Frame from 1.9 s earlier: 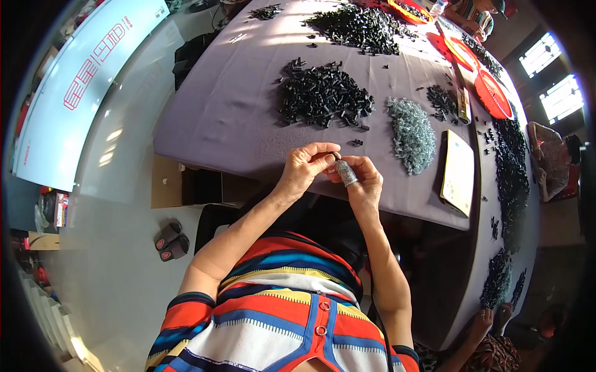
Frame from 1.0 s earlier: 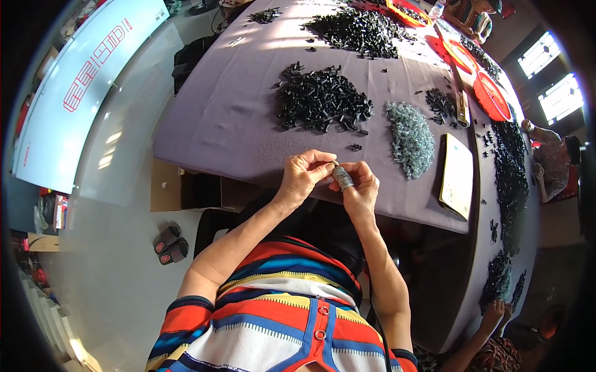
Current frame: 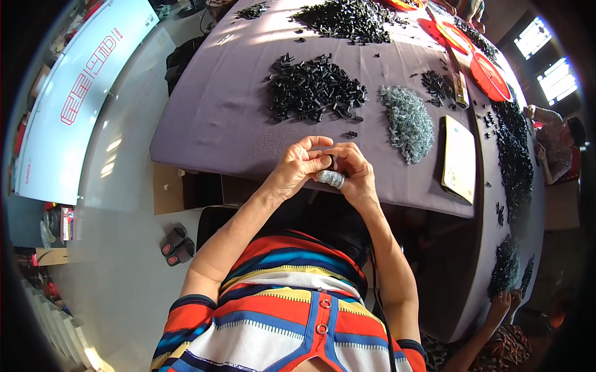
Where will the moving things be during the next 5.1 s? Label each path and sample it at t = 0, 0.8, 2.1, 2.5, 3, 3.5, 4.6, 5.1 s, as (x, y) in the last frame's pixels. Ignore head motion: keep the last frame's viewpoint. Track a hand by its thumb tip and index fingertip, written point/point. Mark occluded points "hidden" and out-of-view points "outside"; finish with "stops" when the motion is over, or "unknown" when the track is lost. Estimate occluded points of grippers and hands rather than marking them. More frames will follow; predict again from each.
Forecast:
small black plastic clip: (332, 162) (334, 163) (335, 166) (304, 149) (298, 146) hidden (327, 149) (327, 149)
left hand: (329, 157)/(330, 143) (326, 162)/(329, 145) (323, 170)/(330, 151) (300, 139)/(306, 136) (295, 137)/(301, 134) (315, 140)/(316, 139) (322, 148)/(327, 145) (322, 147)/(328, 145)
right hand: (318, 175)/(326, 153) (324, 177)/(328, 155) (323, 174)/(329, 163) (371, 151)/(378, 141) (368, 134)/(361, 124) (367, 132)/(362, 121) (375, 113)/(378, 105) (386, 149)/(374, 131)

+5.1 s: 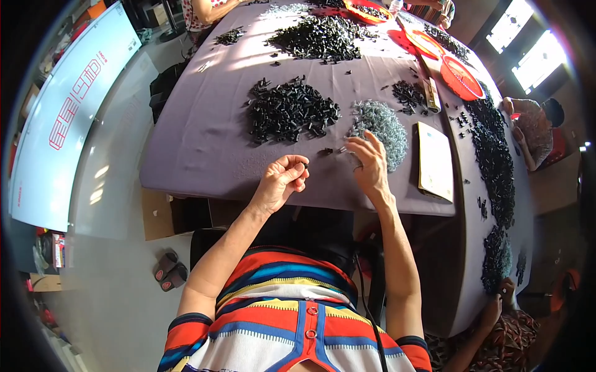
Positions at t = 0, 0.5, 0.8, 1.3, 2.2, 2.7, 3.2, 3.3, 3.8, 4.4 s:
small black plastic clip: (305, 166) (306, 167) (309, 167) (309, 169) (311, 174) (302, 173) (299, 171) (293, 169) stops
left hand: (300, 165)/(306, 162) (301, 166)/(308, 163) (304, 166)/(310, 163) (312, 174)/(312, 165) (310, 175)/(313, 170) (299, 172)/(306, 166) (293, 163)/(298, 163) (288, 161)/(294, 161) stops
right hand: (362, 161)/(349, 145) (356, 159)/(353, 153) (357, 159)/(356, 156) (358, 160)/(353, 148) (329, 179)/(322, 167) (301, 181)/(308, 175) (308, 180)/(310, 171) (322, 171)/(324, 163) (343, 164)/(334, 147) (331, 156)/(320, 139)

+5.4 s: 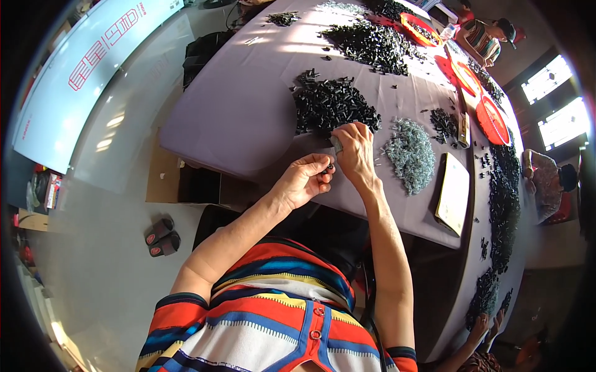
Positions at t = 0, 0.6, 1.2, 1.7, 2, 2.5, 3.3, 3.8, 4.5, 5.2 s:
small black plastic clip: (329, 168) (330, 169) (332, 166) (332, 166) (333, 167) (334, 167) (334, 169) (334, 175) (335, 178) (338, 183)
left hand: (324, 158)/(328, 160) (326, 157)/(330, 160) (326, 160)/(328, 157) (326, 163)/(330, 156) (328, 164)/(330, 156) (327, 166)/(331, 159) (328, 168)/(332, 159) (330, 171)/(329, 157) (333, 176)/(334, 163) (333, 179)/(335, 163)
right hand: (341, 143)/(335, 134) (339, 133)/(338, 130) (342, 183)/(343, 173) (337, 182)/(340, 172) (340, 183)/(341, 173) (344, 189)/(339, 176) (342, 186)/(342, 173) (330, 187)/(340, 167) (327, 190)/(335, 169) (325, 195)/(333, 174)

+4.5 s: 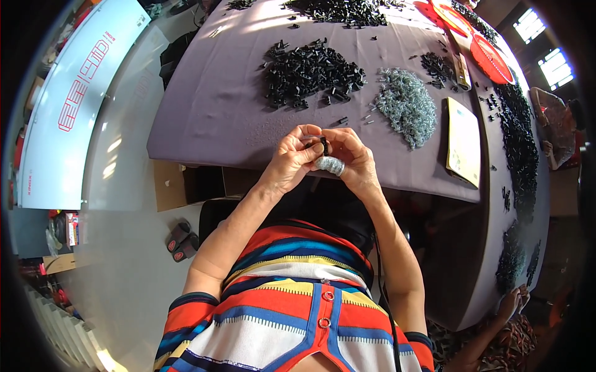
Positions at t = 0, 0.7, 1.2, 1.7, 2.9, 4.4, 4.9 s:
small black plastic clip: (324, 146) (328, 151) (328, 151) (328, 150) (178, 173) hidden hidden
small black plastic clip half: (307, 144) (301, 137) (296, 132) (296, 132) (296, 132) (296, 132) (309, 130)
left hand: (321, 145)/(320, 131) (321, 148)/(322, 131) (321, 151)/(321, 131) (318, 149)/(321, 133) (172, 172)/(175, 169) (293, 113)/(294, 107) (305, 138)/(309, 130)
right hand: (317, 161)/(321, 136) (315, 167)/(320, 143) (316, 165)/(320, 144) (315, 161)/(320, 144) (325, 155)/(319, 142) (377, 128)/(376, 123) (374, 138)/(373, 126)

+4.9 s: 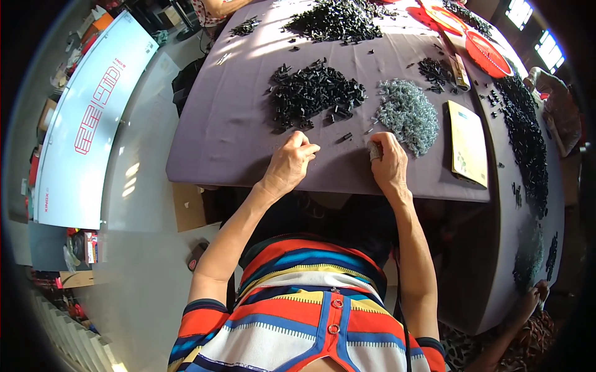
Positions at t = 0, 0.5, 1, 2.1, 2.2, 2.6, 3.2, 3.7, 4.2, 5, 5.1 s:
small black plastic clip half: (315, 149) (327, 146) (324, 154) (291, 153) (291, 153) (290, 152) (290, 152) (290, 152) (308, 153) stops
left hand: (313, 156)/(316, 149) (324, 150)/(328, 144) (322, 151)/(323, 145) (291, 148)/(292, 145) (291, 148)/(292, 145) (290, 148)/(290, 145) (291, 148)/(292, 145) (293, 147)/(292, 144) (307, 152)/(307, 145) stops
right hand: (379, 151)/(376, 140) (353, 154)/(350, 142) (338, 164)/(337, 151) (320, 128)/(307, 118) (321, 131)/(306, 122) (339, 146)/(323, 133) (318, 128)/(310, 123) (323, 123)/(319, 120) (327, 165)/(326, 157) (324, 168)/(324, 162) (324, 169)/(323, 162)

